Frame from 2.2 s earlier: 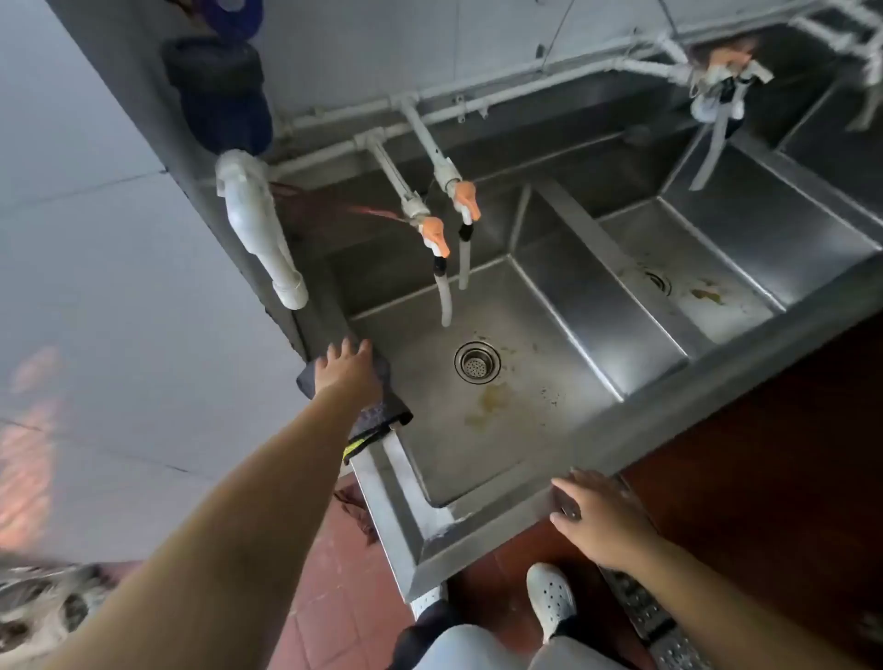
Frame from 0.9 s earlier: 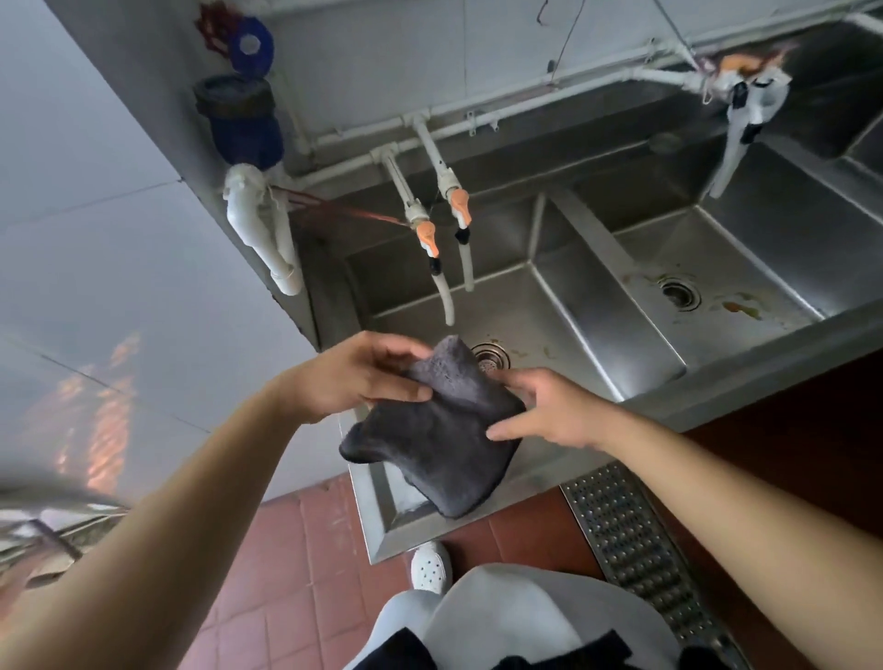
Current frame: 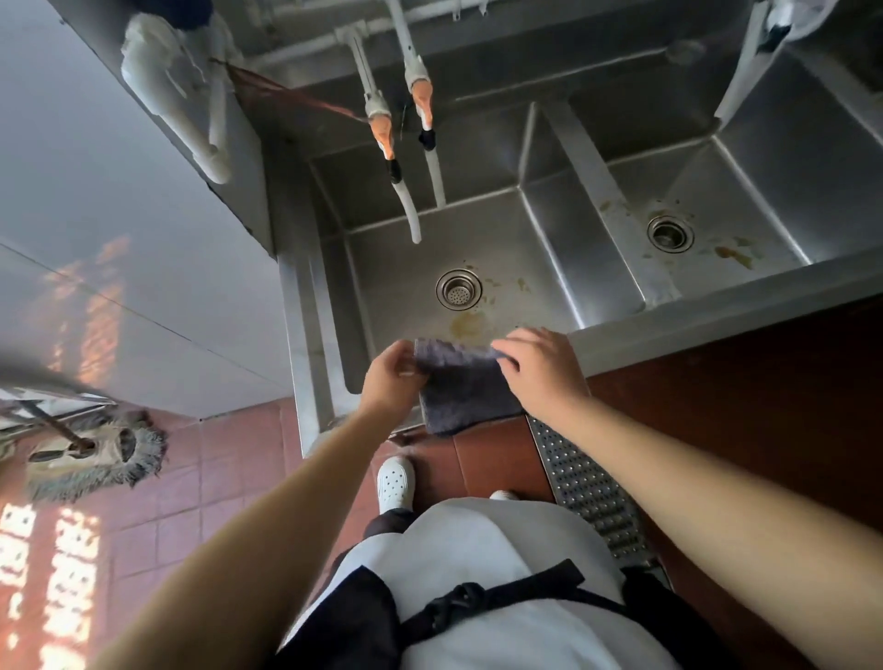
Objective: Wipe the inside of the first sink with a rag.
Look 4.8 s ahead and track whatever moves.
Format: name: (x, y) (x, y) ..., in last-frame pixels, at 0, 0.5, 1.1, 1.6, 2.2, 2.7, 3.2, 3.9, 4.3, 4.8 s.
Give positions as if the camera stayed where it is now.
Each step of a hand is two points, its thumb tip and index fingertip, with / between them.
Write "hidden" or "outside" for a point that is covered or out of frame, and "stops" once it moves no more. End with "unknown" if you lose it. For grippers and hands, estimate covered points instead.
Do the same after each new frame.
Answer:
dark gray rag: (464, 385) (478, 400) (489, 405) (472, 312) (470, 341) (438, 281) (388, 231) (383, 237) (392, 293) (409, 365)
left hand: (420, 381)/(424, 367) (447, 415)/(444, 399) (447, 392)/(475, 377) (438, 318)/(437, 294) (442, 350)/(444, 338) (413, 290)/(418, 274) (413, 252)/(401, 232) (399, 262)/(382, 242) (423, 310)/(410, 287) (432, 385)/(433, 369)
right hand: (509, 359)/(495, 352) (512, 446)/(496, 397) (504, 403)/(490, 372) (495, 294)/(497, 278) (489, 325)/(498, 313) (464, 274)/(464, 263) (477, 268)/(485, 250) (480, 281)/(488, 264) (464, 318)/(470, 303) (510, 320)/(517, 306)

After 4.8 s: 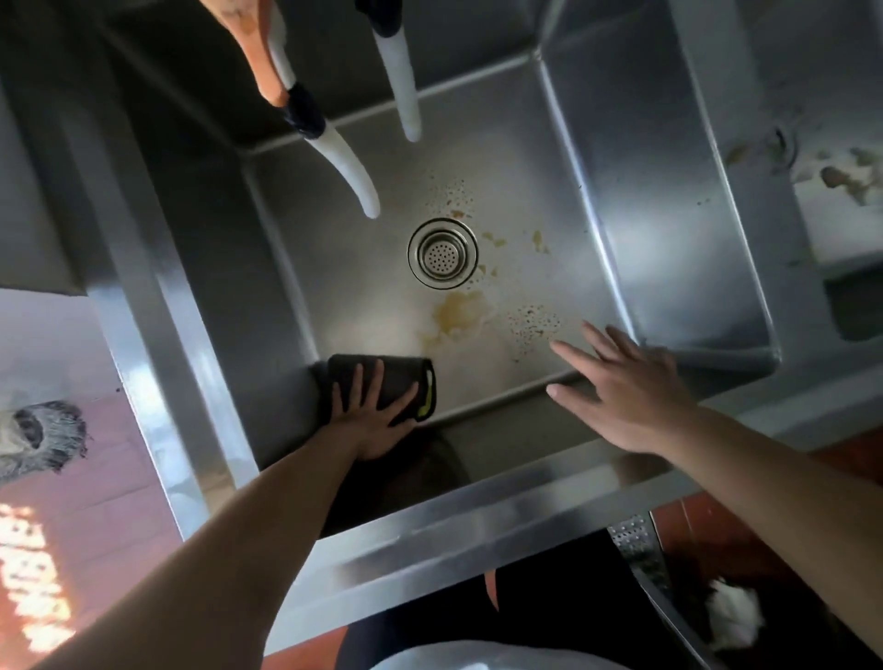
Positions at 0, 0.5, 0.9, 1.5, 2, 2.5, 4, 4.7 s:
dark gray rag: (378, 387) (455, 321) (456, 285) (422, 370) (557, 302) (532, 181) (446, 198) (539, 213)
left hand: (416, 420)/(414, 385) (496, 344)/(488, 307) (499, 306)/(491, 270) (423, 396)/(446, 378) (573, 326)/(590, 295) (556, 203)/(559, 167) (472, 216)/(463, 180) (560, 230)/(568, 196)
right hand: (548, 381)/(551, 332) (578, 394)/(579, 357) (577, 394)/(577, 348) (631, 356)/(622, 299) (657, 353)/(667, 296) (666, 352)/(672, 295) (510, 281)/(517, 227) (654, 92)/(670, 5)

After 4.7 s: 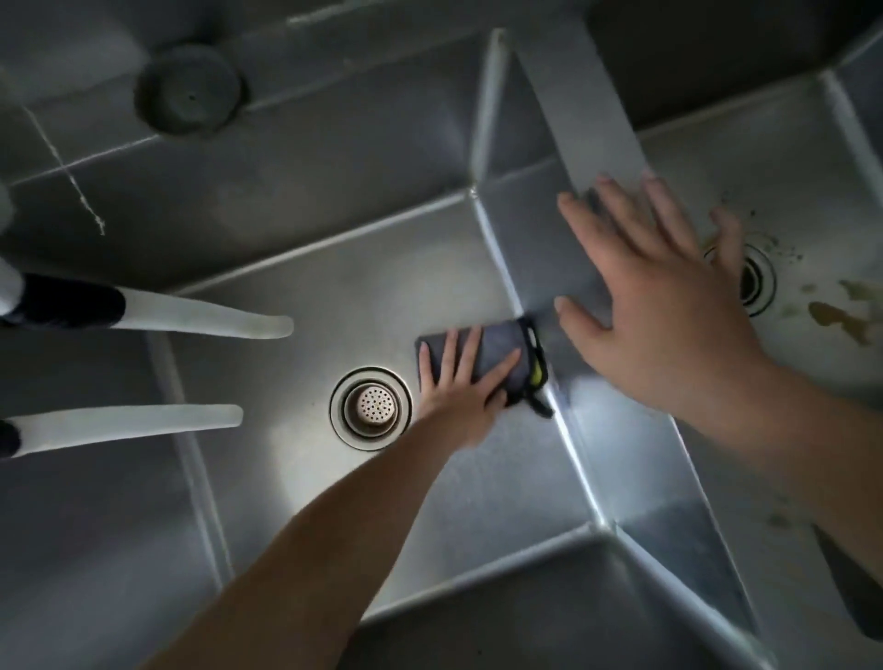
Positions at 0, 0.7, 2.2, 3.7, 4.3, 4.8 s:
dark gray rag: (479, 363) (362, 320) (228, 594) (296, 592) outside outside
left hand: (504, 384)/(511, 345) (393, 326)/(364, 295) (254, 578)/(276, 518) outside outside outside
right hand: (561, 298)/(573, 197) (519, 227)/(522, 144) outside/(447, 656) (299, 643)/(274, 641) outside outside

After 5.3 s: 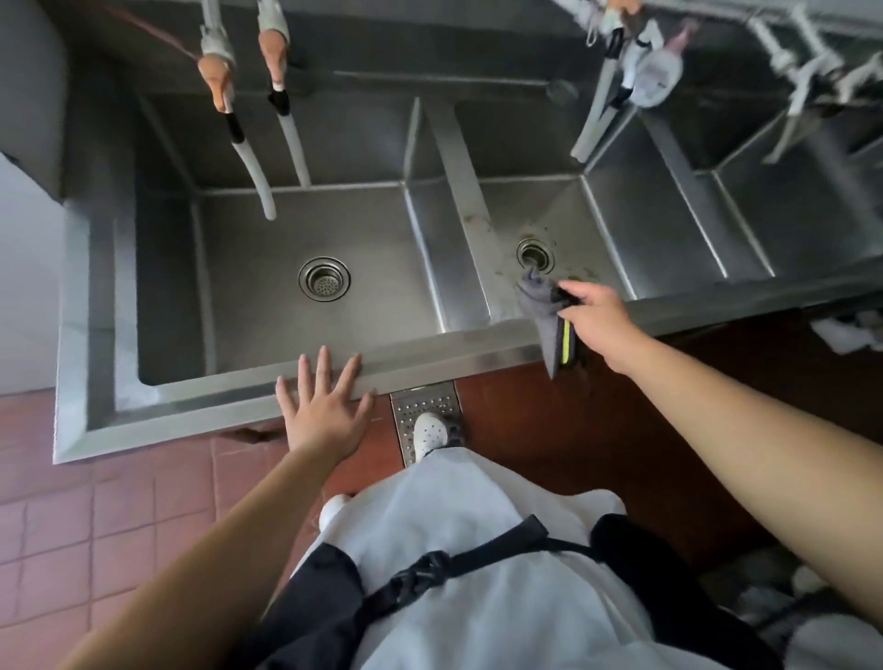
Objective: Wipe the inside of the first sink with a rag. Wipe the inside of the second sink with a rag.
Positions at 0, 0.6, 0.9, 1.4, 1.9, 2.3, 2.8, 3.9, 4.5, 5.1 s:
dark gray rag: (549, 318) (508, 304) (480, 239) (463, 184) (497, 283) (471, 218) (447, 151) (499, 295) (506, 301) (641, 244)
left hand: (371, 389)/(355, 355) (407, 362)/(385, 334) (421, 352)/(384, 334) (426, 336)/(396, 314) (451, 309)/(425, 276) (448, 318)/(410, 305) (382, 337)/(352, 343) (465, 303)/(454, 287) (485, 296)/(480, 286) (664, 235)/(671, 210)
right hand: (562, 319)/(551, 287) (478, 316)/(471, 288) (461, 259)/(453, 226) (446, 211)/(439, 170) (482, 315)/(475, 268) (454, 238)/(451, 202) (431, 167)/(427, 137) (503, 310)/(495, 307) (601, 315)/(589, 300) (654, 270)/(627, 235)

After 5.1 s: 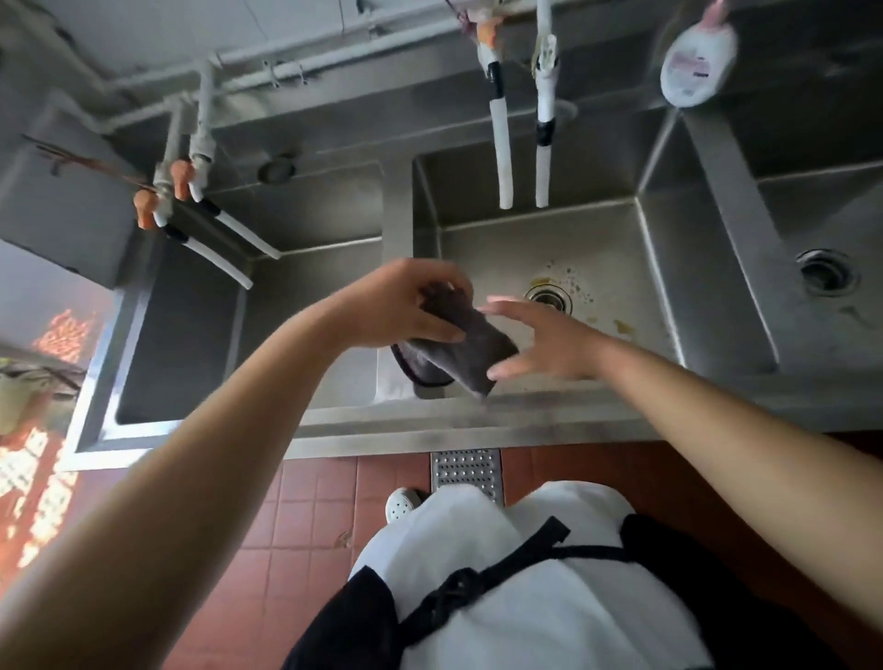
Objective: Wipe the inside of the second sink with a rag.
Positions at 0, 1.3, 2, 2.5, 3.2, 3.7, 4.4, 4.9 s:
dark gray rag: (453, 341) (434, 407) (483, 357) (522, 335) (485, 418) (481, 419) (480, 431) (487, 429)
left hand: (455, 338)/(469, 303) (368, 420)/(374, 380) (493, 332)/(495, 332) (479, 359)/(502, 327) (426, 364)/(443, 355) (425, 386)/(442, 370) (417, 459)/(444, 440) (463, 421)/(480, 392)
right hand: (490, 372)/(480, 321) (471, 417)/(455, 391) (484, 371)/(495, 309) (571, 310)/(566, 304) (556, 387)/(554, 372) (551, 395)/(551, 383) (561, 466)/(540, 447) (522, 422)/(514, 408)

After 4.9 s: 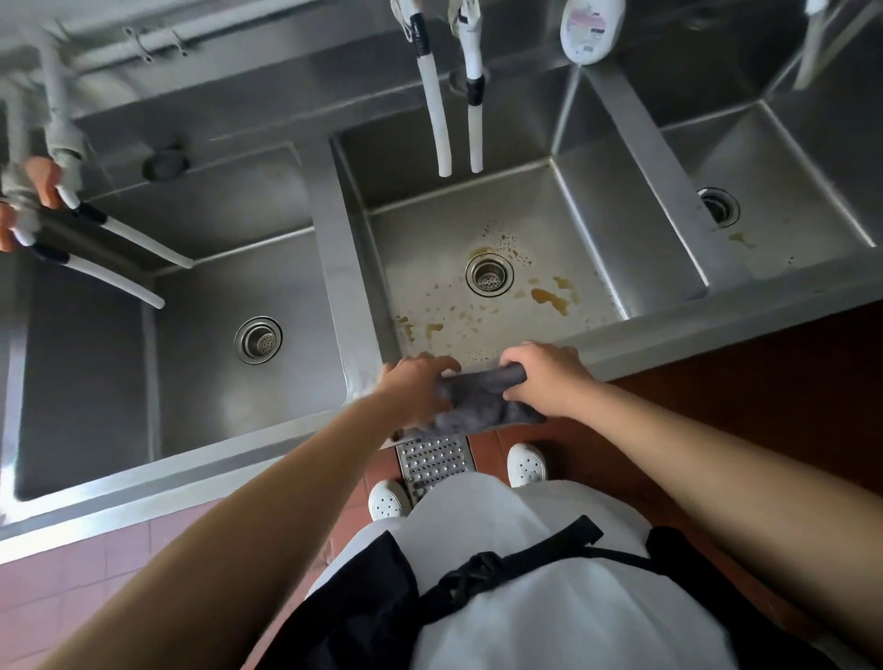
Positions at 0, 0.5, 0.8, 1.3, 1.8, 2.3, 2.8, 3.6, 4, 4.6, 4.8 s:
dark gray rag: (475, 401) (553, 270) (478, 332) (463, 282) (536, 226) (530, 224) (499, 229) (416, 218) (389, 243) (442, 363) (441, 352)
left hand: (450, 399)/(459, 366) (507, 304)/(515, 264) (474, 339)/(468, 315) (375, 246)/(376, 231) (379, 245)/(345, 212) (372, 256)/(343, 215) (370, 253)/(342, 215) (370, 257)/(341, 216) (370, 256)/(345, 215) (372, 258)/(354, 224) (419, 282)/(429, 266)
right hand: (508, 386)/(498, 374) (612, 171)/(589, 148) (515, 292)/(491, 304) (464, 272)/(469, 256) (542, 226)/(540, 227) (516, 243)/(528, 222) (494, 233)/(500, 222) (418, 228)/(412, 211) (387, 256)/(379, 241) (461, 370)/(445, 374) (477, 335)/(475, 329)

